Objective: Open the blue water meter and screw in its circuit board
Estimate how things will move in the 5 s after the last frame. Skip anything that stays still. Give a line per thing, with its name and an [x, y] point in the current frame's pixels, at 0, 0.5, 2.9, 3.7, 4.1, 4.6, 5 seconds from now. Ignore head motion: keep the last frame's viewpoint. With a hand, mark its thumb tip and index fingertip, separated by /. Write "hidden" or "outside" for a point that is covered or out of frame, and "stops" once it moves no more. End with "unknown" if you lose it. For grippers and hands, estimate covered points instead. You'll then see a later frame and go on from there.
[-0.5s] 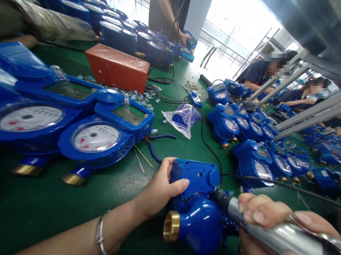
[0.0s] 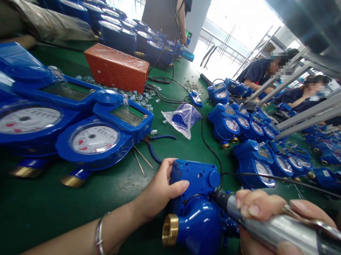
blue water meter: [197, 210] [198, 211] hidden [207, 225] [206, 235] [203, 228] [200, 223]
blue meter cover with window: hidden hidden hidden hidden [196, 192] [215, 193] [211, 198]
silver and black electric screwdriver: [277, 228] [277, 231] hidden [215, 152] stops
right hand: [299, 253]/[319, 219] [288, 247]/[303, 222] unknown

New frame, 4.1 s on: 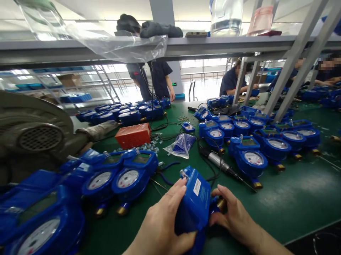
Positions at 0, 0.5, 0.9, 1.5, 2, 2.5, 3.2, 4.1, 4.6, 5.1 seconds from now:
blue water meter: [196, 212] [202, 214] [203, 214] [200, 206] [204, 203] [204, 205] [200, 209] [205, 210] [207, 207] [201, 201]
blue meter cover with window: [184, 188] [207, 189] [209, 194] [196, 183] [201, 185] [201, 186] [196, 189] [203, 188] [204, 188] [196, 185]
left hand: [188, 226]/[188, 187] [227, 232]/[228, 190] [190, 187]/[196, 185] [187, 201]/[181, 192] [196, 208]/[190, 174] [199, 215]/[191, 177] [194, 212]/[197, 176] [196, 211]/[198, 179] [198, 211]/[200, 180] [184, 201]/[185, 170]
right hand: [211, 222]/[220, 187] [248, 224]/[232, 198] [232, 225]/[229, 203] [218, 177]/[208, 171] [208, 202]/[200, 170] [210, 201]/[203, 174] [205, 205]/[184, 189] [225, 202]/[194, 176] [223, 205]/[192, 178] [218, 203]/[207, 166]

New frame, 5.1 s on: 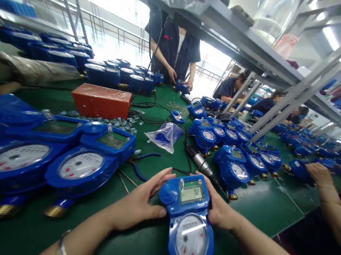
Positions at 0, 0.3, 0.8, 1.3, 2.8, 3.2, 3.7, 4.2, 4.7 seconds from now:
blue water meter: [188, 215] [187, 220] [190, 215] [191, 217] [187, 222] [187, 219] [187, 221] stops
blue meter cover with window: [185, 193] [179, 191] [179, 189] [181, 189] [177, 192] stops
left hand: [166, 213]/[171, 170] [178, 227]/[185, 167] [181, 220]/[190, 173] [184, 221]/[195, 174] [177, 231]/[186, 178] [177, 227]/[185, 181] [178, 229]/[185, 181] [182, 235]/[190, 178] [180, 229]/[187, 183]
right hand: [215, 225]/[198, 172] [192, 221]/[183, 174] [196, 216]/[184, 178] [194, 216]/[184, 179] [197, 218]/[183, 180] [197, 217]/[183, 180] [196, 218]/[183, 181] [192, 221]/[182, 183] [191, 221]/[183, 183]

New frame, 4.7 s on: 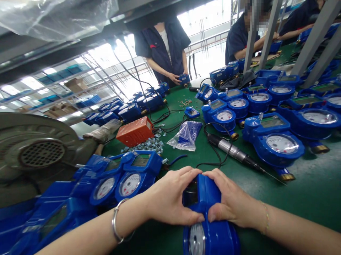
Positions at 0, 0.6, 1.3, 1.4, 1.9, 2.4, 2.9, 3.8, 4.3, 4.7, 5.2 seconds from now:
blue water meter: [208, 220] [207, 218] [208, 219] [208, 219] [208, 219] [208, 217] [210, 218] [204, 215] [226, 216] [224, 219] [216, 221]
blue meter cover with window: [192, 193] [193, 193] [192, 193] [193, 193] [193, 193] [191, 192] [177, 187] [171, 148] [179, 158] [184, 157] [184, 157]
silver and black electric screwdriver: [232, 150] [232, 150] [232, 150] [232, 150] [232, 150] [232, 150] [232, 150] [232, 150] [232, 150] [232, 150] [226, 145]
left hand: [204, 226]/[204, 179] [202, 223]/[205, 179] [202, 225]/[204, 179] [202, 224]/[204, 179] [202, 226]/[204, 179] [201, 225]/[204, 179] [189, 215]/[195, 169] [164, 147]/[158, 135] [198, 165]/[201, 155] [211, 216]/[206, 179] [204, 220]/[200, 186]
right hand: [207, 221]/[202, 179] [209, 219]/[201, 179] [209, 220]/[201, 180] [209, 221]/[201, 180] [209, 220]/[202, 180] [207, 218]/[202, 180] [209, 222]/[203, 179] [224, 231]/[212, 186] [251, 230]/[225, 179] [252, 207]/[225, 174] [227, 152]/[229, 136]

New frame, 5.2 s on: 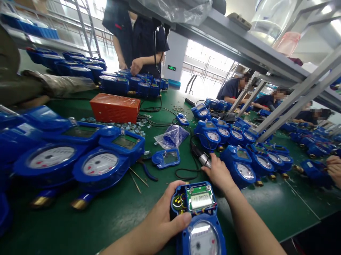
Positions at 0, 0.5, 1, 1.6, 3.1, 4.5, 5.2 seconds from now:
silver and black electric screwdriver: [206, 161] [205, 162] [202, 157] [246, 124] [209, 159] [194, 163] [210, 163]
left hand: [190, 215]/[187, 186] [187, 217]/[186, 187] [185, 222]/[184, 188] [185, 218]/[184, 187] [185, 225]/[187, 194] [188, 225]/[187, 196] [188, 229]/[187, 189]
right hand: [205, 167]/[211, 155] [207, 168]/[210, 160] [195, 157]/[200, 154] [251, 125]/[259, 113] [226, 142]/[217, 126] [216, 153]/[210, 135] [237, 141]/[228, 126]

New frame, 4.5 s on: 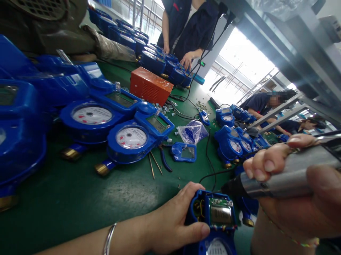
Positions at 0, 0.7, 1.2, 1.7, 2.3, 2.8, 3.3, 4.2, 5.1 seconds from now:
blue water meter: [214, 230] [214, 231] [219, 230] [219, 227] [222, 227] [220, 227] [219, 229] [216, 227] [218, 234]
silver and black electric screwdriver: [282, 177] [300, 185] outside outside outside outside [272, 201] [232, 181] [232, 181]
left hand: [208, 232]/[207, 198] [207, 236]/[209, 190] [211, 224]/[211, 187] [210, 222]/[210, 186] [212, 222]/[213, 189] [211, 223]/[212, 189] [211, 224]/[211, 188] [211, 223]/[208, 187] [212, 231]/[209, 191]
right hand: [330, 178]/[303, 149] outside/[338, 146] unknown

